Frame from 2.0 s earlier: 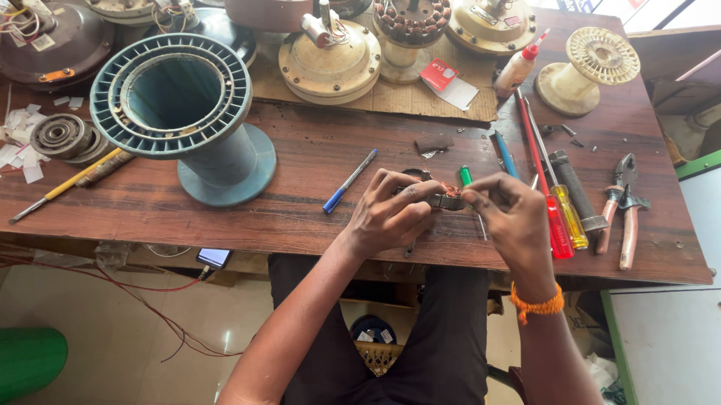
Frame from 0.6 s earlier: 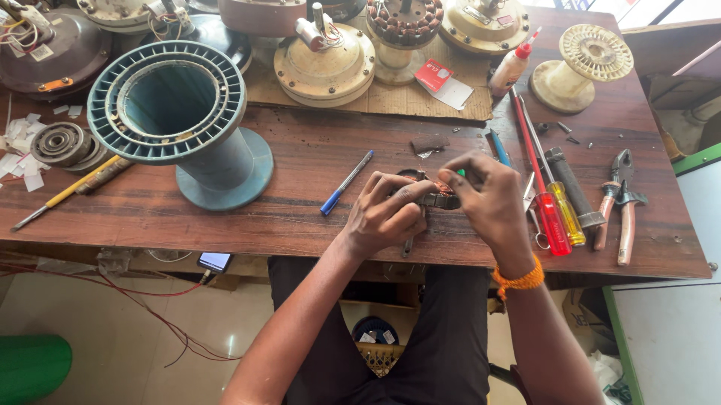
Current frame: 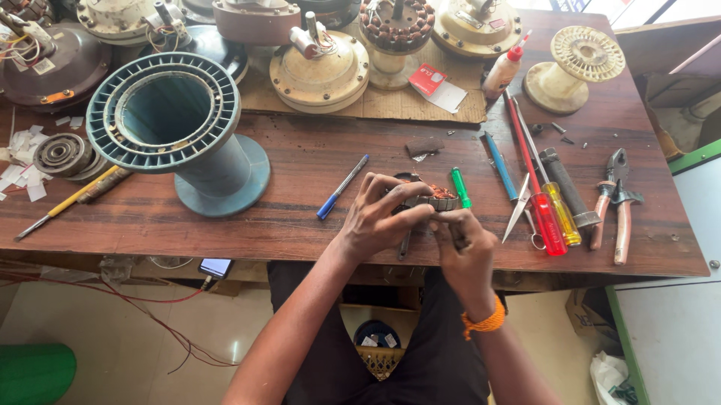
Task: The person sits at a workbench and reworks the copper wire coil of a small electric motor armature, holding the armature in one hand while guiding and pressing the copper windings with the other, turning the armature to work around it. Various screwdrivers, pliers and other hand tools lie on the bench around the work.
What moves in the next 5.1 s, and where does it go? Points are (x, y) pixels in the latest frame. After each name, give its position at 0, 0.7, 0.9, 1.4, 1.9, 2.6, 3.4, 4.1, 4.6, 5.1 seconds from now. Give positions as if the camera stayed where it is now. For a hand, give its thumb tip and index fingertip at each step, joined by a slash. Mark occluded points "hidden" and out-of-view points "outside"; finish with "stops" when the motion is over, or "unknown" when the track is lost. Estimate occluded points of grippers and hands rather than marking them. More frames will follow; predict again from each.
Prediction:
copper-wound motor armature: (424, 198) (409, 204) (407, 206) (395, 204) (408, 196) (411, 191) (410, 191) (407, 192) (416, 198) (414, 195)
left hand: (419, 217)/(428, 209) (393, 218)/(405, 198) (391, 220)/(404, 199) (376, 213)/(375, 187) (392, 209)/(383, 170) (407, 217)/(417, 213) (407, 211)/(397, 209) (405, 209)/(398, 203) (422, 217)/(405, 209) (414, 215)/(423, 208)
right hand: (435, 222)/(439, 219) (422, 246)/(423, 239) (418, 250)/(419, 244) (409, 253)/(410, 240) (419, 243)/(417, 230) (428, 229)/(424, 219) (418, 184)/(417, 177) (410, 182)/(409, 177) (440, 186)/(439, 180) (420, 225)/(428, 221)

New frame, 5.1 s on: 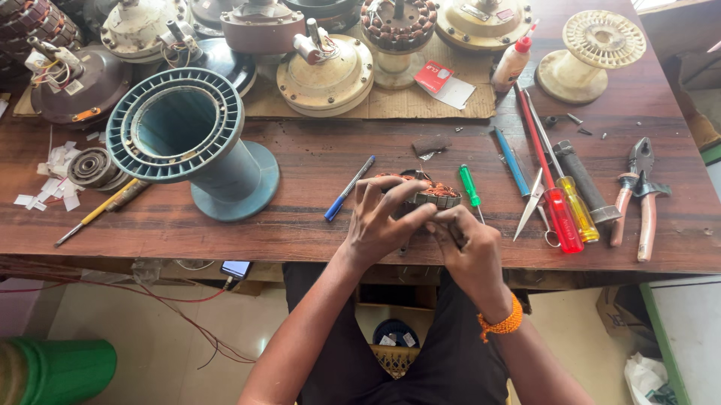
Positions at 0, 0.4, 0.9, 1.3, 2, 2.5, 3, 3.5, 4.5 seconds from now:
left hand: (423, 213)/(431, 207) (420, 207)/(410, 208) (423, 205)/(411, 204) (422, 206)/(412, 207) (431, 217)/(436, 207) (419, 206)/(410, 209) (429, 208)/(413, 212) (436, 215)/(442, 204) (430, 206)/(420, 206)
right hand: (430, 223)/(437, 219) (443, 214)/(447, 209) (427, 175)/(430, 172) (430, 174)/(433, 171) (443, 218)/(447, 213) (441, 210)/(447, 205) (446, 174)/(449, 171) (451, 214)/(455, 209) (448, 185)/(455, 181)

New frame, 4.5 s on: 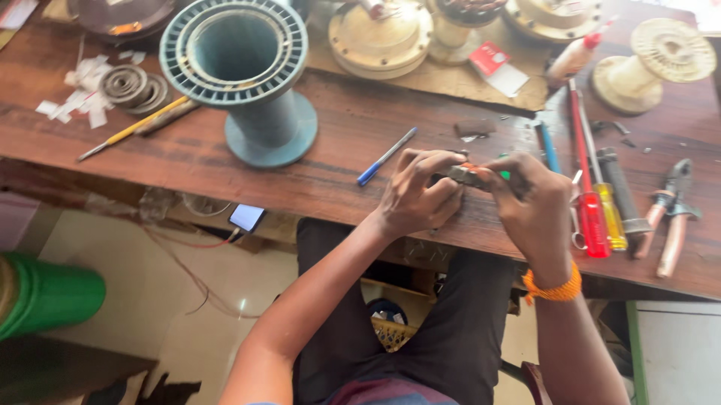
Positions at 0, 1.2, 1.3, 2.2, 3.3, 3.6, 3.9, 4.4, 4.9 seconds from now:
left hand: (458, 192)/(449, 190) (461, 193)/(458, 193) (461, 191)/(449, 192) (470, 203)/(448, 193) (459, 204)/(467, 198) (458, 192)/(444, 191) (448, 187)/(439, 186) (465, 199)/(447, 194) (454, 201)/(462, 200)
right hand: (483, 172)/(492, 170) (479, 217)/(482, 210) (491, 206)/(495, 200) (490, 203)/(493, 203) (460, 217)/(465, 218) (477, 203)/(483, 198) (466, 165)/(471, 162) (493, 179)/(494, 177) (455, 224)/(462, 221)

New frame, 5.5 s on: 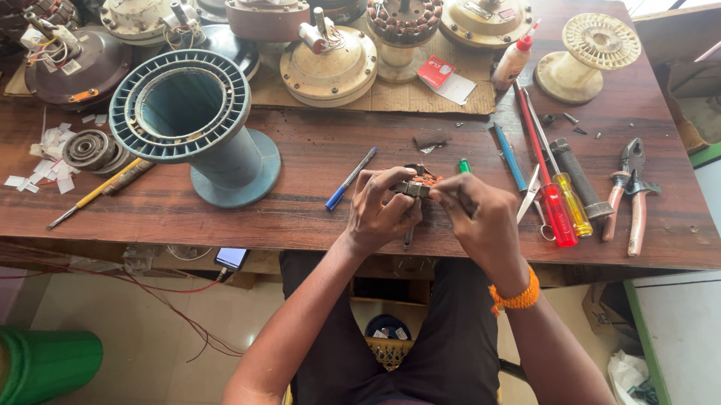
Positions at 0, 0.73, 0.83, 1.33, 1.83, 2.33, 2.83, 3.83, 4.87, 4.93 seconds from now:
left hand: (417, 198)/(404, 203) (432, 209)/(414, 210) (435, 211)/(413, 210) (426, 215)/(435, 211) (416, 205)/(410, 209) (414, 202)/(405, 207) (417, 205)/(407, 212) (420, 217)/(423, 218) (423, 207)/(413, 211) (427, 212)/(415, 213)
right hand: (436, 192)/(440, 186) (459, 197)/(463, 196) (456, 200)/(461, 199) (432, 220)/(436, 219) (441, 221)/(444, 212) (426, 184)/(428, 178) (435, 174)/(435, 170) (431, 235)/(434, 232) (436, 175)/(436, 171) (439, 176)/(438, 172)

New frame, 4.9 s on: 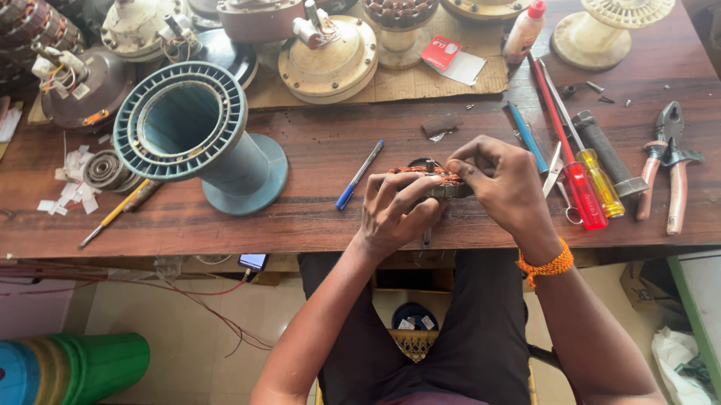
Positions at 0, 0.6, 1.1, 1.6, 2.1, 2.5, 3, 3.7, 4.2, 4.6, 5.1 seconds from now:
left hand: (443, 202)/(430, 204) (439, 210)/(447, 204) (430, 198)/(418, 207) (426, 195)/(416, 205) (432, 200)/(421, 208) (436, 204)/(436, 203) (427, 199)/(415, 207) (442, 202)/(423, 209) (442, 207)/(448, 204) (443, 208)/(448, 207) (434, 196)/(424, 202)
right hand: (452, 164)/(452, 159) (447, 220)/(451, 215) (453, 197)/(456, 189) (435, 169)/(440, 164) (457, 172)/(462, 170) (449, 211)/(454, 207) (447, 210)/(451, 202) (473, 179)/(473, 175) (451, 218)/(456, 215) (453, 226)/(456, 219) (444, 187)/(450, 178)

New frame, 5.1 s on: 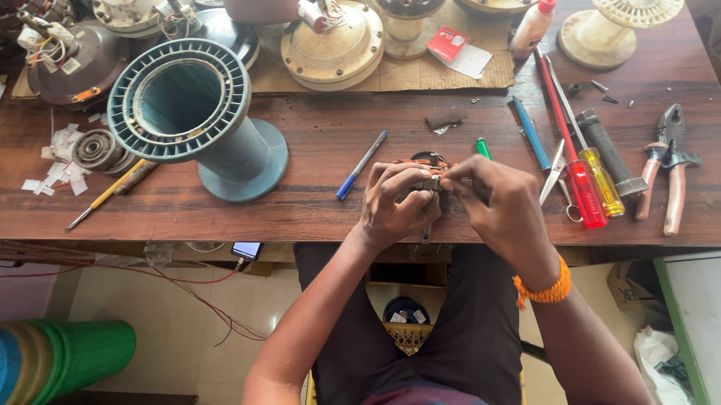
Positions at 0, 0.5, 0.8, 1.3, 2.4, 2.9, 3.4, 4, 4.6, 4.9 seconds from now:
left hand: (434, 190)/(424, 196) (451, 201)/(432, 203) (449, 204)/(453, 200) (440, 191)/(427, 195) (445, 201)/(445, 198) (437, 189)/(424, 193) (457, 203)/(433, 197) (446, 197)/(433, 199) (444, 199)/(427, 202) (459, 205)/(437, 200)
right hand: (447, 181)/(452, 172) (482, 181)/(483, 175) (464, 212)/(465, 205) (460, 190)/(468, 185) (460, 221)/(462, 215) (447, 163)/(450, 157) (479, 188)/(482, 186) (462, 207)/(468, 203) (464, 158)/(464, 154) (474, 196)/(480, 191)

